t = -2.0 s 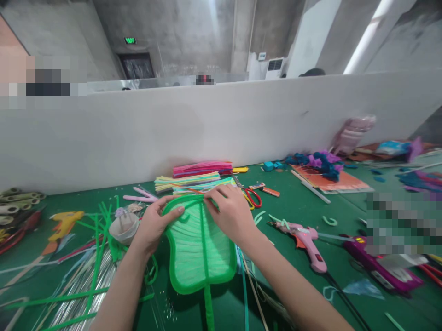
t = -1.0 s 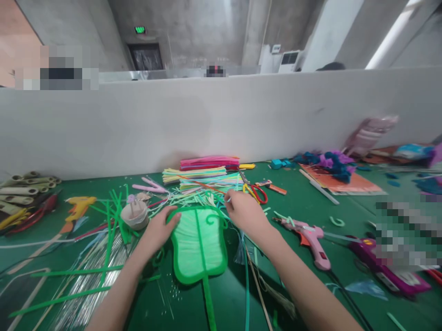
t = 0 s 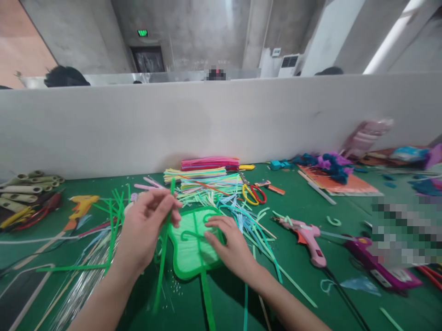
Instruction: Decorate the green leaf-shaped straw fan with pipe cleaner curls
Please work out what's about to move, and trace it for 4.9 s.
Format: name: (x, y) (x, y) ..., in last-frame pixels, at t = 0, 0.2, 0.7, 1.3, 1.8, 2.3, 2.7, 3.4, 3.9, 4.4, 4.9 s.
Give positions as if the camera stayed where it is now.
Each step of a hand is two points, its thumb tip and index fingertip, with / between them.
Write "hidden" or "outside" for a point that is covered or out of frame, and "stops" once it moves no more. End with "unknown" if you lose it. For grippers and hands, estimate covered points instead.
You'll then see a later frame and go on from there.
long green pipe cleaner: hidden (196, 231) (210, 217) (216, 204) (236, 210) (203, 196) (195, 207) (276, 183) (277, 179) (273, 180) (269, 182)
short curled green pipe cleaner: (195, 236) (195, 236) (195, 236) (195, 236) (197, 236) (198, 236) (195, 239) (198, 235) (197, 227) (198, 235) (197, 238)
left hand: (175, 196)/(174, 194) (178, 179)/(176, 181) (175, 198)/(164, 192) (182, 222)/(181, 221) (190, 228)/(190, 231) (185, 230)/(186, 232) (190, 227)/(189, 216) (211, 208)/(207, 212) (209, 212)/(213, 208) stops
right hand: (206, 233)/(205, 227) (209, 235)/(197, 233) (215, 231)/(209, 227) (230, 216)/(227, 216) (197, 228)/(193, 218) (190, 225)/(188, 226) (198, 233)/(202, 233) (215, 213)/(211, 212) (217, 210)/(217, 213) (217, 208)/(217, 212) (217, 208)/(213, 212)

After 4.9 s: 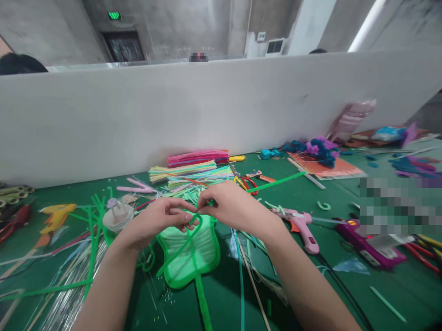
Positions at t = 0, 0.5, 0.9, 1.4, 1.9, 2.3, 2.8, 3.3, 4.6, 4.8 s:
long green pipe cleaner: (249, 191) (240, 186) (245, 194) (242, 185) (239, 182) (234, 184) (223, 179) (214, 172) (237, 186) (234, 186)
short curled green pipe cleaner: (181, 247) (187, 246) (194, 241) (194, 231) (190, 229) (189, 223) (187, 225) (187, 225) (181, 232) (182, 232)
left hand: (195, 217)/(199, 211) (195, 219)/(194, 202) (193, 211)/(188, 199) (191, 204)/(185, 193) (187, 199)/(180, 190) (183, 195)/(173, 188) (184, 199)/(173, 192) (182, 198)/(170, 190) (189, 202)/(183, 212) (189, 202)/(183, 216)
right hand: (204, 208)/(200, 213) (197, 204)/(193, 206) (195, 196)/(191, 198) (190, 193)/(188, 195) (191, 188)/(188, 190) (189, 188)/(184, 183) (186, 191)/(180, 186) (188, 190)/(179, 182) (196, 197)/(195, 195) (194, 195)/(196, 196)

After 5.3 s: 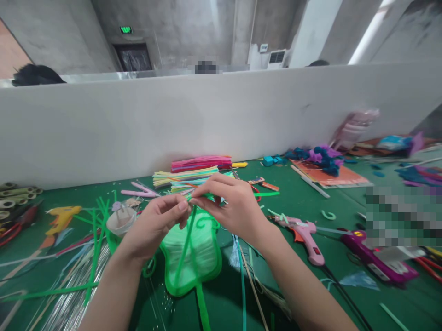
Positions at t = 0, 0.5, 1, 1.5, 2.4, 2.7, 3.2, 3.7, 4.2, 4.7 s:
long green pipe cleaner: (236, 195) (237, 210) (222, 199) (215, 206) (214, 199) (214, 190) (236, 200) (231, 209) (212, 221) (216, 251)
short curled green pipe cleaner: (185, 245) (201, 227) (195, 215) (193, 197) (184, 221) (199, 183) (202, 179) (176, 243) stops
left hand: (190, 202)/(186, 214) (187, 200)/(188, 207) (179, 195)/(182, 196) (183, 194)/(186, 197) (178, 202)/(184, 207) (178, 201)/(179, 203) (185, 201)/(186, 203) (178, 206)/(175, 207) (175, 206)/(172, 209) (171, 205)/(180, 202)
right hand: (194, 198)/(194, 199) (196, 192)/(195, 196) (198, 189)/(196, 190) (194, 193)/(185, 185) (198, 196)/(180, 187) (195, 194)/(181, 184) (195, 193)/(188, 193) (193, 191)/(190, 189) (185, 201)/(173, 190) (191, 198)/(181, 190)

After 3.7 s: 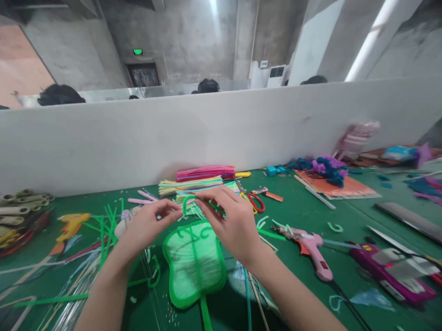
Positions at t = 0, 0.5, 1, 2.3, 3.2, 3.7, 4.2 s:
long green pipe cleaner: (235, 219) (217, 230) (221, 259) (227, 224) (240, 228) (237, 212) (215, 223)
short curled green pipe cleaner: (189, 234) (189, 234) (189, 234) (189, 234) (189, 234) (189, 234) (174, 255)
left hand: (184, 215)/(181, 215) (183, 214)/(180, 218) (180, 213)/(187, 211) (193, 204)/(191, 215) (190, 201)/(189, 212) (167, 198)/(171, 200) (170, 268)/(165, 270)
right hand: (200, 200)/(196, 199) (192, 210)/(181, 199) (197, 207)/(188, 200) (199, 202)/(193, 198) (199, 202)/(193, 197) (200, 202)/(194, 202) (188, 238)/(185, 241)

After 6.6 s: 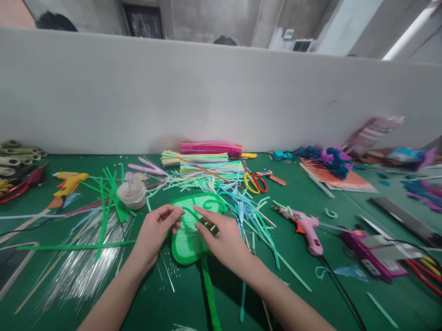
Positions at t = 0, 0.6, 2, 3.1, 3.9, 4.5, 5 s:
long green pipe cleaner: (213, 228) (212, 231) (224, 216) (216, 228) stops
short curled green pipe cleaner: (186, 232) (186, 232) (186, 232) (196, 230) (201, 220) (200, 219) (201, 224)
right hand: (197, 225)/(190, 209) (194, 228)/(186, 213) (214, 210)/(210, 205) (205, 218)/(205, 223) (202, 223)/(196, 213) (208, 220)/(197, 210) (211, 222)/(196, 212)

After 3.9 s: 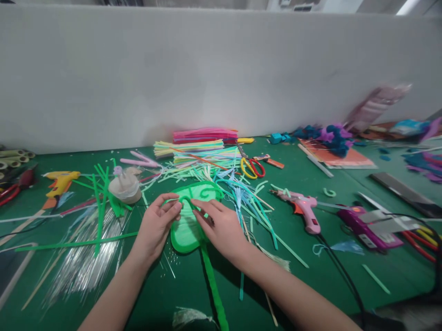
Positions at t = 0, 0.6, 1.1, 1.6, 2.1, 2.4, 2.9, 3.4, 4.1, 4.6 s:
long green pipe cleaner: (207, 219) (210, 216) (209, 216) (209, 222) (211, 223) (215, 217) (217, 215) (214, 221) (210, 226) (210, 224)
short curled green pipe cleaner: (195, 210) (194, 209) (195, 213) (202, 220) (195, 224) (197, 229) (202, 223) (200, 217) (199, 214) (194, 209)
left hand: (183, 204)/(177, 197) (181, 204)/(179, 200) (183, 204)/(181, 200) (182, 205)/(182, 198) (182, 205)/(181, 199) (184, 208)/(182, 202) (186, 209)/(183, 203) (189, 208)/(186, 194) (179, 202)/(175, 197) (173, 200)/(171, 195)
right hand: (197, 212)/(190, 203) (202, 209)/(190, 200) (206, 210)/(190, 202) (209, 211)/(193, 202) (207, 215)/(193, 205) (197, 211)/(194, 209) (200, 211)/(198, 207) (201, 211)/(198, 213) (197, 217)/(188, 208) (197, 213)/(195, 207)

